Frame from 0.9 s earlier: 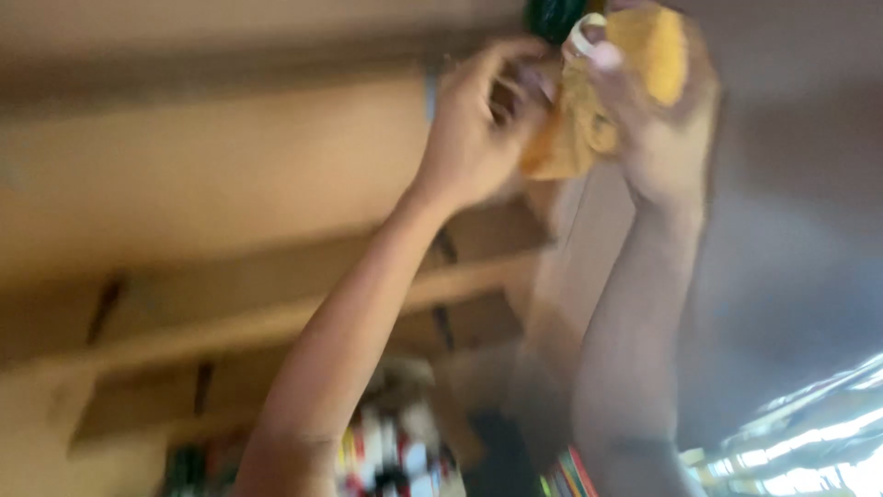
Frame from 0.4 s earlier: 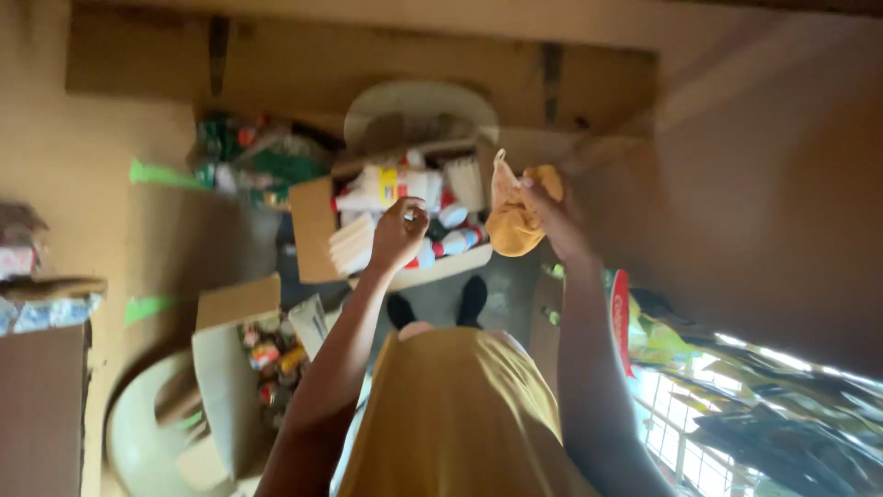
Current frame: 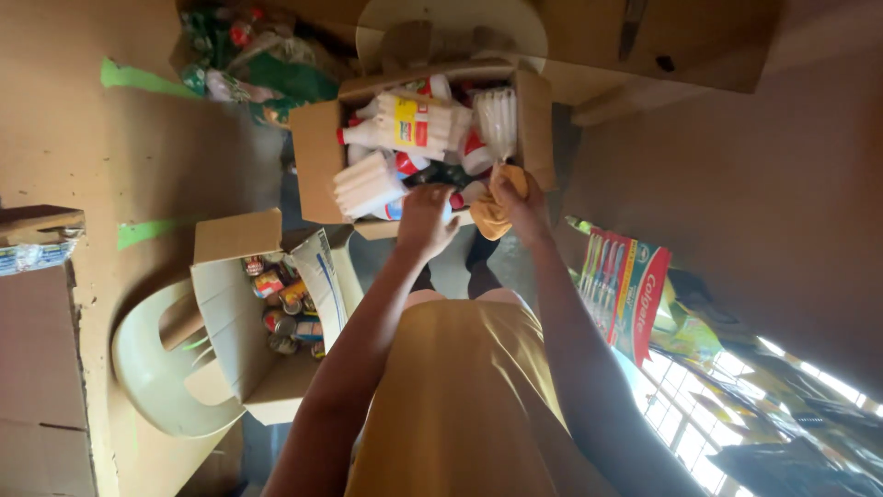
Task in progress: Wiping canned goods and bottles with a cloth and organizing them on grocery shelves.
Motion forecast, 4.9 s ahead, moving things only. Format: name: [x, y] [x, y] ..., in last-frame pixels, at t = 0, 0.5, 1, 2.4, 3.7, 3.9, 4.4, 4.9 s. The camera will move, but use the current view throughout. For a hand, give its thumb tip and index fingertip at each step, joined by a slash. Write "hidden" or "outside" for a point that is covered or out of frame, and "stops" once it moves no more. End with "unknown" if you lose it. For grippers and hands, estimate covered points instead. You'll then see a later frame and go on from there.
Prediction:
orange cloth with cream trim: [494, 207] [486, 185] [475, 190] hidden hidden hidden hidden hidden
white bleach bottle with red cap: [483, 190] [503, 166] [541, 120] hidden hidden hidden hidden hidden
left hand: [459, 220]/[454, 188] [472, 193]/[470, 173] [502, 68]/[501, 10] unknown
right hand: [501, 180]/[506, 173] [491, 190]/[501, 160] [541, 129]/[517, 104] unknown

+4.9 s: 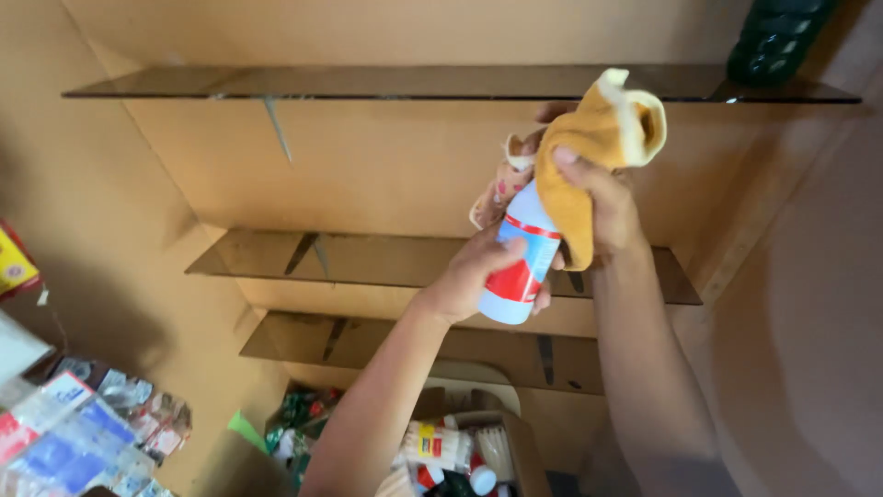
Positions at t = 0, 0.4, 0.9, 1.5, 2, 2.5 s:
orange cloth with cream trim: [586, 152] [607, 147] [586, 192] [580, 180] [585, 52] [534, 46]
white bleach bottle with red cap: [526, 246] [522, 181] [503, 126] [507, 108] outside [493, 8]
left hand: [519, 242]/[554, 226] [540, 206]/[512, 159] [512, 160]/[509, 123] [539, 148]/[486, 77] outside [504, 26]/outside
right hand: [559, 149]/[552, 110] [567, 147]/[582, 129] [548, 186]/[568, 151] [555, 180]/[559, 144] [543, 39]/outside [500, 65]/[525, 32]

